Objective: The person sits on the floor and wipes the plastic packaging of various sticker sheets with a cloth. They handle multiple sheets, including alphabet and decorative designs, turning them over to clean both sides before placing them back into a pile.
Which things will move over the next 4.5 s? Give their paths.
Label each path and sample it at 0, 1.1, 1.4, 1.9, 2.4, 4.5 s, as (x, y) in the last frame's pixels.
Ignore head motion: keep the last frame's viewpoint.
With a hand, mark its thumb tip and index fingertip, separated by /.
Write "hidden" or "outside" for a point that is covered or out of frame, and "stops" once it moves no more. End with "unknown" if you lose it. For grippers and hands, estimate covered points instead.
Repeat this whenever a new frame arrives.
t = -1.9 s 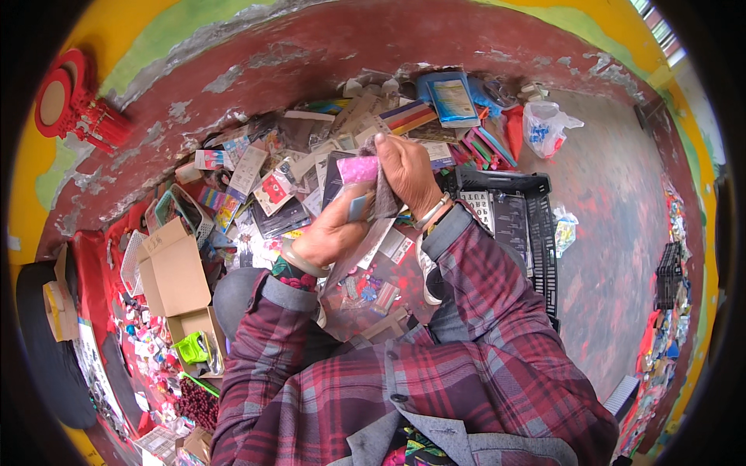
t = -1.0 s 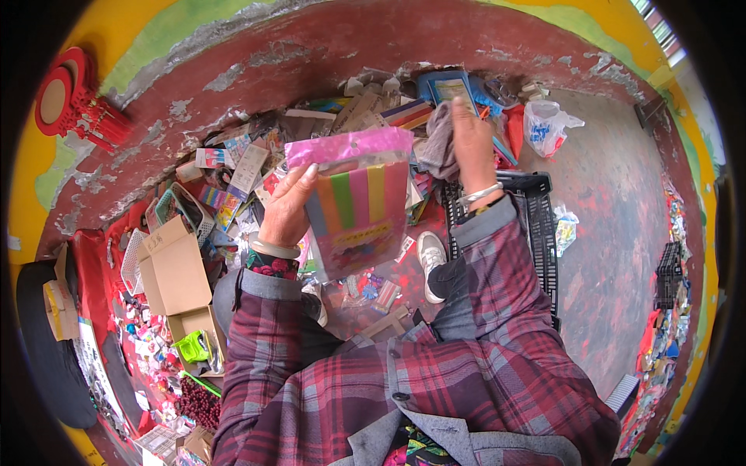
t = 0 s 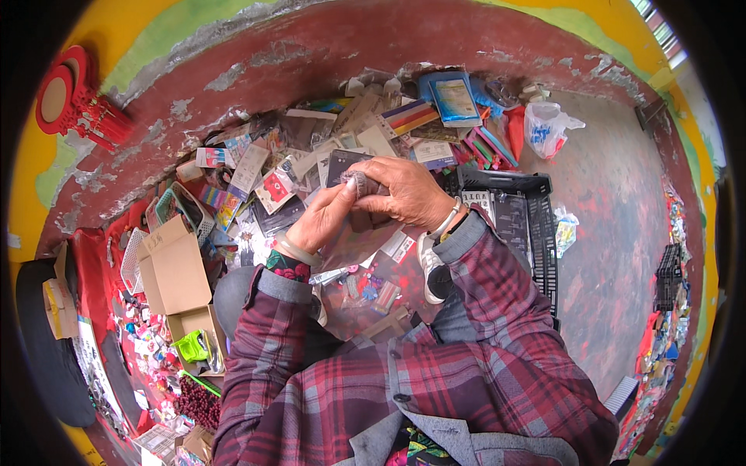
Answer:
pink plastic packet of colorful paper strips: (356, 235) (358, 222) (358, 227) (351, 233) (348, 221) (341, 207)
gray-mauve wiping cloth: (364, 198) (448, 146) (420, 158) (384, 207) (417, 194) (419, 173)
left hand: (353, 187)/(371, 189) (314, 178)/(330, 186) (333, 191)/(345, 197) (347, 188)/(361, 184) (313, 171)/(333, 176) (269, 155)/(295, 144)
right hand: (358, 202)/(354, 170) (470, 105)/(450, 121) (451, 117)/(406, 126) (372, 196)/(379, 187) (408, 182)/(414, 175) (417, 134)/(399, 136)

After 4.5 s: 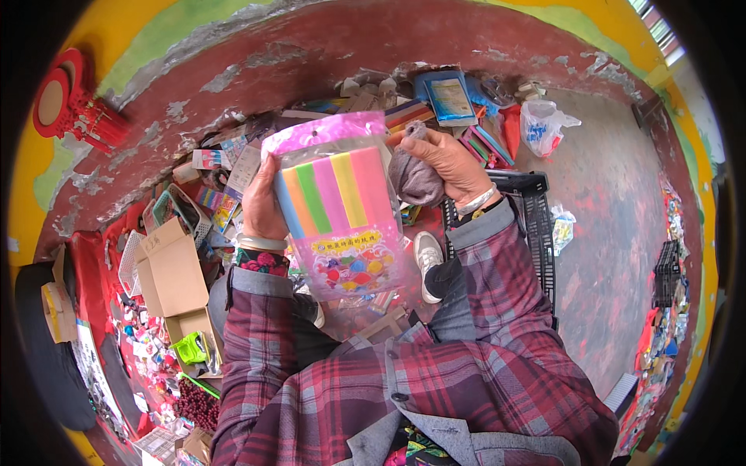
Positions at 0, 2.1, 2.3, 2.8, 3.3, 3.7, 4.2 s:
pink plastic packet of colorful paper strips: (337, 207) (378, 224) (351, 192) (359, 206) (283, 162) (265, 160) (311, 103)
gray-mauve wiping cloth: (414, 172) (347, 164) (330, 192) (343, 169) (431, 155) (363, 227) (377, 183)
left hand: (264, 156)/(290, 145) (329, 186)/(358, 171) (272, 175)/(321, 160) (320, 184)/(345, 170) (232, 168)/(249, 146) (215, 169)/(234, 142) (246, 156)/(272, 143)
right hand: (412, 134)/(394, 136) (347, 172)/(346, 131) (326, 214)/(312, 179) (349, 175)/(338, 139) (434, 113)/(418, 133) (347, 188)/(337, 198) (376, 163)/(370, 154)

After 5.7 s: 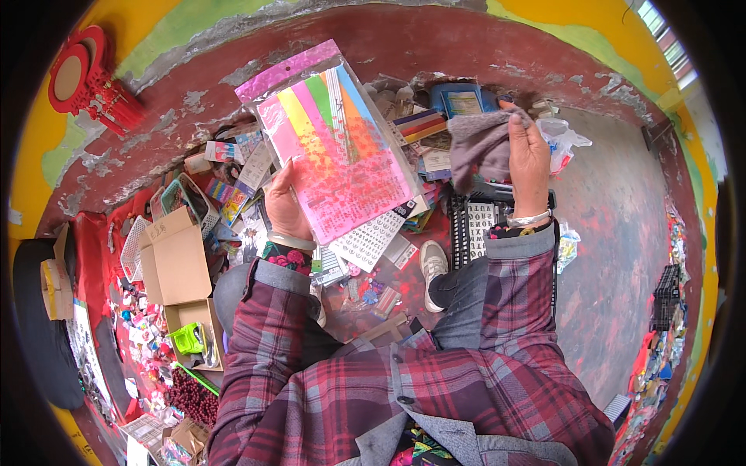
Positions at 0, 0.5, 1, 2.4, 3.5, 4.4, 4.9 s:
pink plastic packet of colorful paper strips: (330, 146) (351, 157) (363, 152) (374, 205) (376, 260) (376, 206) (374, 206)
gray-mauve wiping cloth: (480, 148) (460, 154) (365, 187) (348, 184) (380, 177) (457, 138) (412, 174)
left hand: (288, 162)/(312, 145) (314, 165)/(337, 150) (309, 181)/(336, 159) (312, 206)/(325, 182) (342, 183)/(367, 167) (339, 176)/(347, 166) (360, 186)/(365, 180)
right hand: (517, 114)/(505, 109) (506, 127)/(478, 105) (339, 223)/(336, 180) (332, 229)/(325, 184) (381, 155)/(389, 156) (488, 111)/(462, 110) (424, 137)/(407, 132)

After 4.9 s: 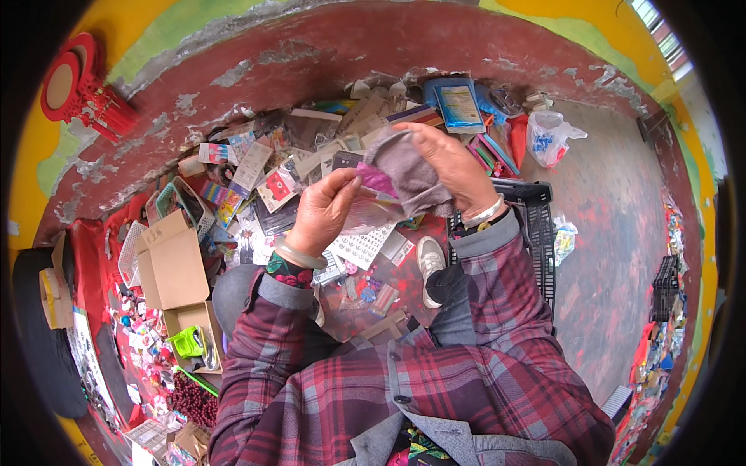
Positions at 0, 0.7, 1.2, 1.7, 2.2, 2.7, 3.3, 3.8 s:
pink plastic packet of colorful paper strips: (371, 204) (375, 209) (382, 237) (384, 232) (374, 228) (384, 214) (377, 234) (381, 223)
gray-mauve wiping cloth: (408, 171) (416, 166) (411, 170) (406, 188) (403, 185) (414, 187) (391, 199) (385, 197)
left hand: (356, 184)/(360, 178) (357, 183)/(359, 180) (376, 212)/(382, 211) (370, 200)/(374, 197) (357, 192)/(358, 189) (365, 192)/(367, 189) (371, 195)/(370, 190) (372, 196)/(369, 194)
right hand: (420, 134)/(402, 129) (436, 141)/(428, 113) (427, 165)/(413, 150) (407, 172)/(403, 147) (430, 177)/(431, 177) (414, 160)/(407, 163) (387, 203)/(382, 185) (382, 202)/(377, 196)

